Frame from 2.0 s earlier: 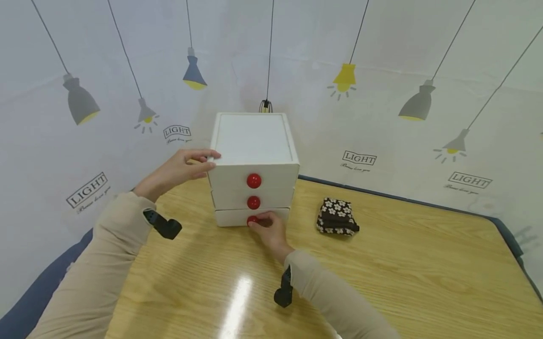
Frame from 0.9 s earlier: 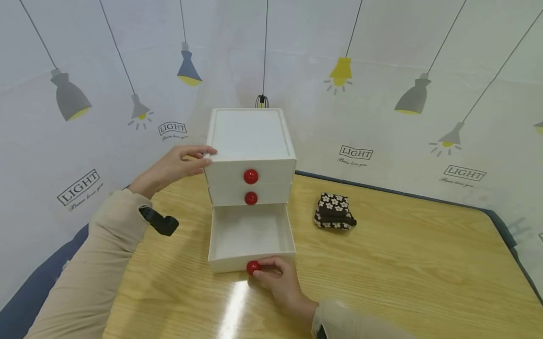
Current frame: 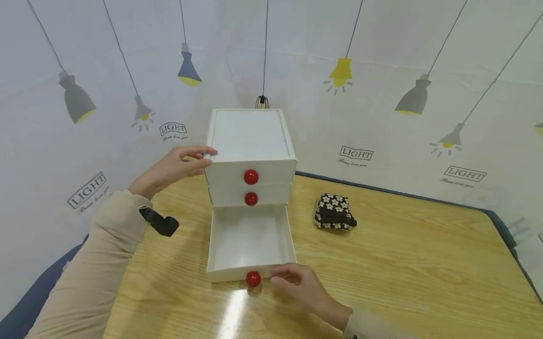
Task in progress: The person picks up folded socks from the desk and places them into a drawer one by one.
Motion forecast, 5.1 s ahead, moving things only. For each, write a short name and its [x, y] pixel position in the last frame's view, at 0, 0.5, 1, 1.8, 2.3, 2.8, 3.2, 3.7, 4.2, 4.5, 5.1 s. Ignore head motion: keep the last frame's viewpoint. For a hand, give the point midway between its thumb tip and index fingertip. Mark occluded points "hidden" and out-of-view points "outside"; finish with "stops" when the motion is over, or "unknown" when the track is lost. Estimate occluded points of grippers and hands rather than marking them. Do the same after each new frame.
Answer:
folded dark brown floral socks: [334, 212] [334, 212] [334, 212] [334, 213] [334, 214] [335, 216] [336, 216] [320, 223] [270, 231] [260, 231] [246, 231]
right hand: [273, 269] [329, 211] [338, 202] [341, 203] [341, 207] [340, 210] [341, 209] [325, 214] [278, 220] [269, 219] [260, 220]

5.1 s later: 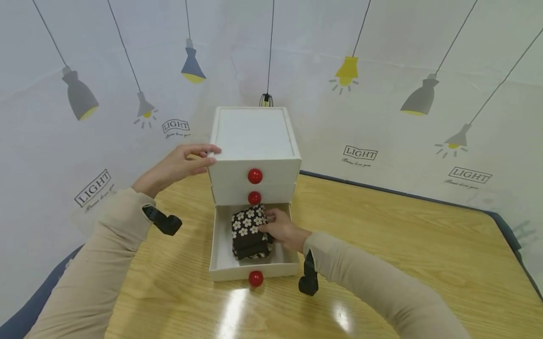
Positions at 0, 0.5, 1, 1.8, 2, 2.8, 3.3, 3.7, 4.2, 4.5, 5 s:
white plastic drawer with red knob: [255, 258] [255, 258] [255, 258] [255, 258] [255, 258] [253, 258] [253, 249] [254, 236] [254, 220] [253, 216] [252, 214]
right hand: [263, 218] [265, 216] [268, 213] [266, 280] [264, 282] [257, 275] [255, 260] [255, 241] [256, 221] [255, 216] [255, 213]

